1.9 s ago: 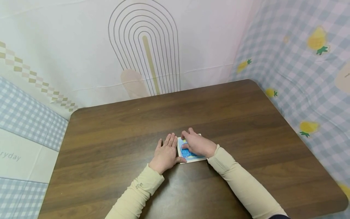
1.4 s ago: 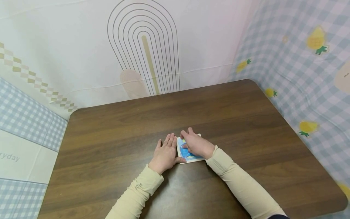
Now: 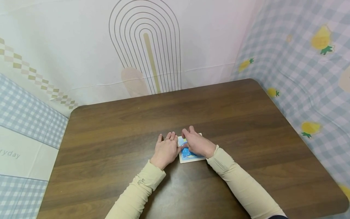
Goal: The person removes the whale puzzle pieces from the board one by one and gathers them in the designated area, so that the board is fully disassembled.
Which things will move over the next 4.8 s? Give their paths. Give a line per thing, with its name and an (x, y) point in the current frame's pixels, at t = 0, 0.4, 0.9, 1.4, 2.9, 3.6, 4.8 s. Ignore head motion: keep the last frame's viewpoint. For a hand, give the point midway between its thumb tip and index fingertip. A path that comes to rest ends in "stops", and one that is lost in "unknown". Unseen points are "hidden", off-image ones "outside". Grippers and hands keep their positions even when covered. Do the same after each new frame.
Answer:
light blue corner puzzle piece: (183, 141) (183, 141) (183, 141) (183, 140) (222, 131) stops
right hand: (184, 142) (184, 142) (185, 142) (185, 141) (223, 129) stops

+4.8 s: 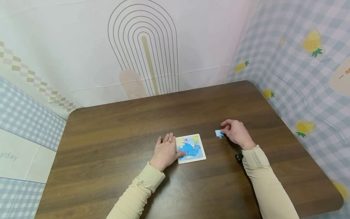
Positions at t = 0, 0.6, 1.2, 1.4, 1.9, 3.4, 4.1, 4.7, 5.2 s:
right hand: (222, 128) (200, 135) (190, 141) stops

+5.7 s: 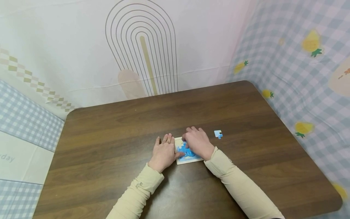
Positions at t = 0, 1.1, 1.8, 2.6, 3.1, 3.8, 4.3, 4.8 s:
puzzle piece with pink spot: hidden (185, 142) (185, 141) (185, 142) (191, 137) (228, 132) stops
right hand: (186, 143) (185, 143) (185, 142) (186, 143) (193, 136) (229, 130) stops

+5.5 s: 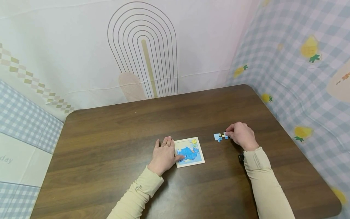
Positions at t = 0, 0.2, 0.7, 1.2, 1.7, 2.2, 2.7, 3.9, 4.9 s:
right hand: (227, 133) (227, 133) (227, 133) (226, 130) (205, 136) (193, 143) stops

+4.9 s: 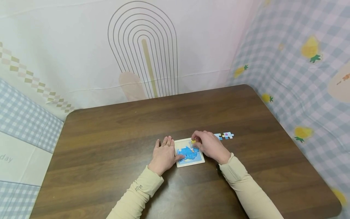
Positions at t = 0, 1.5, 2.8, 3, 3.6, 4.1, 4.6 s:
puzzle piece with yellow sun: (193, 143) (238, 134) stops
right hand: (194, 143) (241, 131) (237, 129) (226, 130) (185, 147) (181, 152) (183, 153)

